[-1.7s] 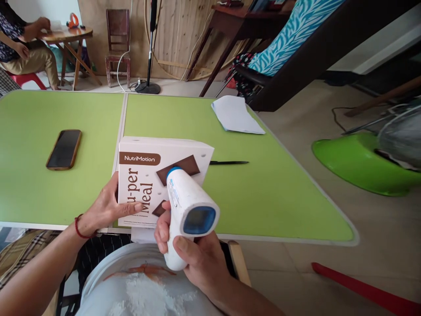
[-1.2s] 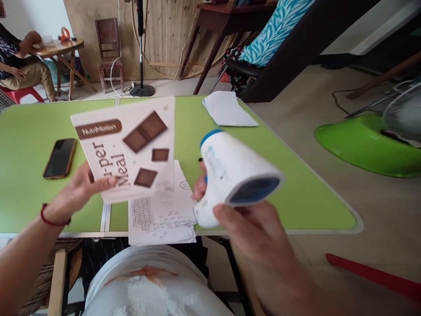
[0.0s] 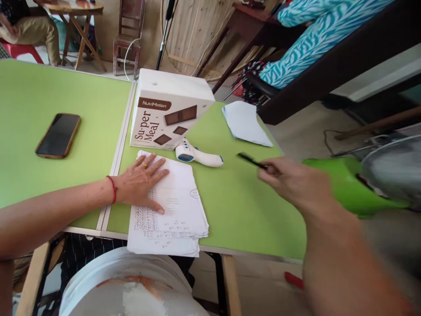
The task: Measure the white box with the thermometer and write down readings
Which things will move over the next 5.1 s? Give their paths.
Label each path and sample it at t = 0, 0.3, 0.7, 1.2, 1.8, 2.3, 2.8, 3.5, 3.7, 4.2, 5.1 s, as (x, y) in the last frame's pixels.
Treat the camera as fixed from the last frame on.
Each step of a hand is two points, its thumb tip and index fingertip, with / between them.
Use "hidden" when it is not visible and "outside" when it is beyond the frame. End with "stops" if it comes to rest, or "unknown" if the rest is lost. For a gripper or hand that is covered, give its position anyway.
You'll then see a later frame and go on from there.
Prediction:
black pen: (255, 162) (206, 149) (173, 156) (179, 158) (171, 159) (174, 159) (178, 158) (183, 158) (184, 158) (187, 158) (190, 158)
right hand: (253, 166)/(255, 170) (199, 144)/(199, 144) (168, 153)/(172, 153) (167, 155)/(170, 154) (165, 155)/(166, 160) (164, 156)/(166, 160) (166, 156)/(167, 160) (166, 156)/(167, 160) stops

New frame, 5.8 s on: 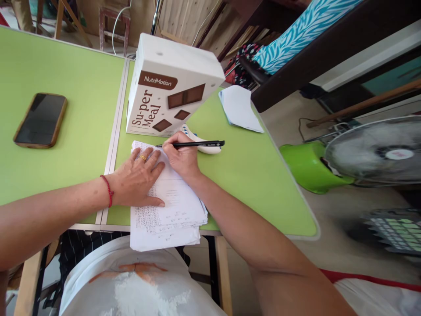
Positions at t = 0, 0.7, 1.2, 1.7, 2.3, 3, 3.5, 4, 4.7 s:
white NutriMotion meal box: (168, 91) (168, 91) (168, 91) (163, 76) (169, 85) (171, 84) (172, 83) (164, 76) (164, 90)
white and blue infrared thermometer: (198, 140) (198, 140) (198, 140) (271, 99) (175, 148) (175, 151) (174, 149) (200, 123) (196, 139)
black pen: (191, 144) (195, 161) (207, 162) stops
left hand: (162, 203)/(161, 164) (162, 195)/(159, 166) (145, 121)/(123, 85) (145, 99)/(131, 90) (152, 103)/(138, 97) unknown
right hand: (166, 144)/(167, 148) (203, 148)/(194, 148) (199, 149)/(194, 131) (228, 126)/(230, 112) (163, 156)/(163, 151) (164, 155)/(161, 158) (162, 156)/(161, 159) (186, 146)/(187, 132) (199, 150)/(192, 139)

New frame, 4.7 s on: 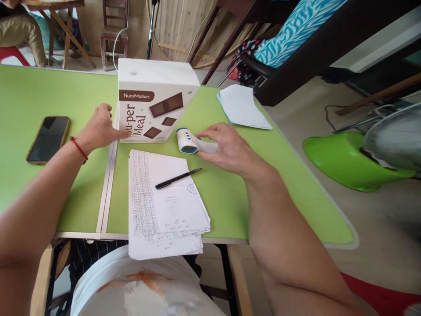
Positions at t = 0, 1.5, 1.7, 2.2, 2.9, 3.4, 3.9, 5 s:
black pen: (178, 178) (184, 154) (184, 154) (182, 154) (183, 154) (183, 154) (184, 154) (186, 154)
right hand: (198, 155)/(191, 144) (159, 154)/(161, 159) (159, 154)/(161, 158) (158, 155)/(160, 159) (158, 156)/(160, 159) (158, 156)/(161, 159) (160, 155)/(162, 159) (162, 154)/(164, 158)

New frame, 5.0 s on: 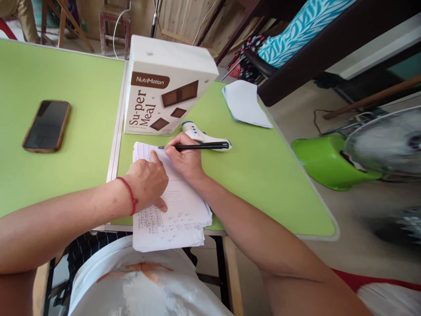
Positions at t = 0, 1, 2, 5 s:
white and blue infrared thermometer: (203, 138) (203, 138) (203, 138) (212, 134)
black pen: (194, 147) (194, 147) (193, 146) (197, 192)
right hand: (168, 147)/(170, 151) (167, 147)/(170, 151) (166, 147)/(169, 150) (187, 145)/(183, 138)

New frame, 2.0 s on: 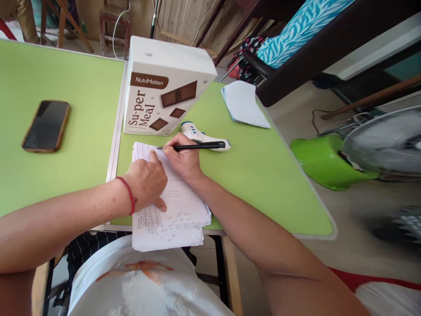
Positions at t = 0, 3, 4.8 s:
white and blue infrared thermometer: (202, 138) (213, 133) (195, 138)
black pen: (192, 147) (196, 192) (196, 192)
right hand: (166, 147)/(168, 150) (186, 145)/(182, 139) (198, 147)/(190, 139)

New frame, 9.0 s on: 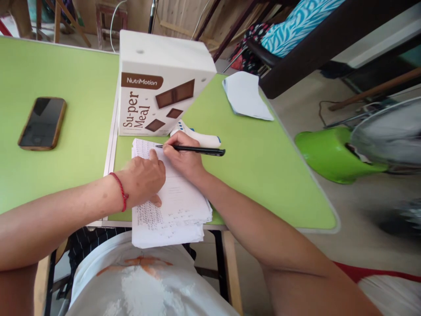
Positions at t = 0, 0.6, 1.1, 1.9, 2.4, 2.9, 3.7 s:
white and blue infrared thermometer: (195, 138) (195, 138) (195, 138) (195, 138) (195, 138) (197, 128) (193, 113)
black pen: (191, 149) (194, 148) (194, 148) (203, 152) (177, 166) (178, 173) (178, 173)
left hand: (159, 203)/(150, 168) (159, 203)/(151, 168) (159, 203)/(151, 167) (159, 203)/(152, 169) (149, 196)/(148, 168) (141, 108)/(123, 88) (139, 125)/(128, 127)
right hand: (164, 146)/(169, 149) (167, 145)/(170, 149) (168, 145)/(171, 148) (178, 143)/(178, 144) (197, 164)/(196, 171) (187, 145)/(186, 131) (189, 140)/(188, 127)

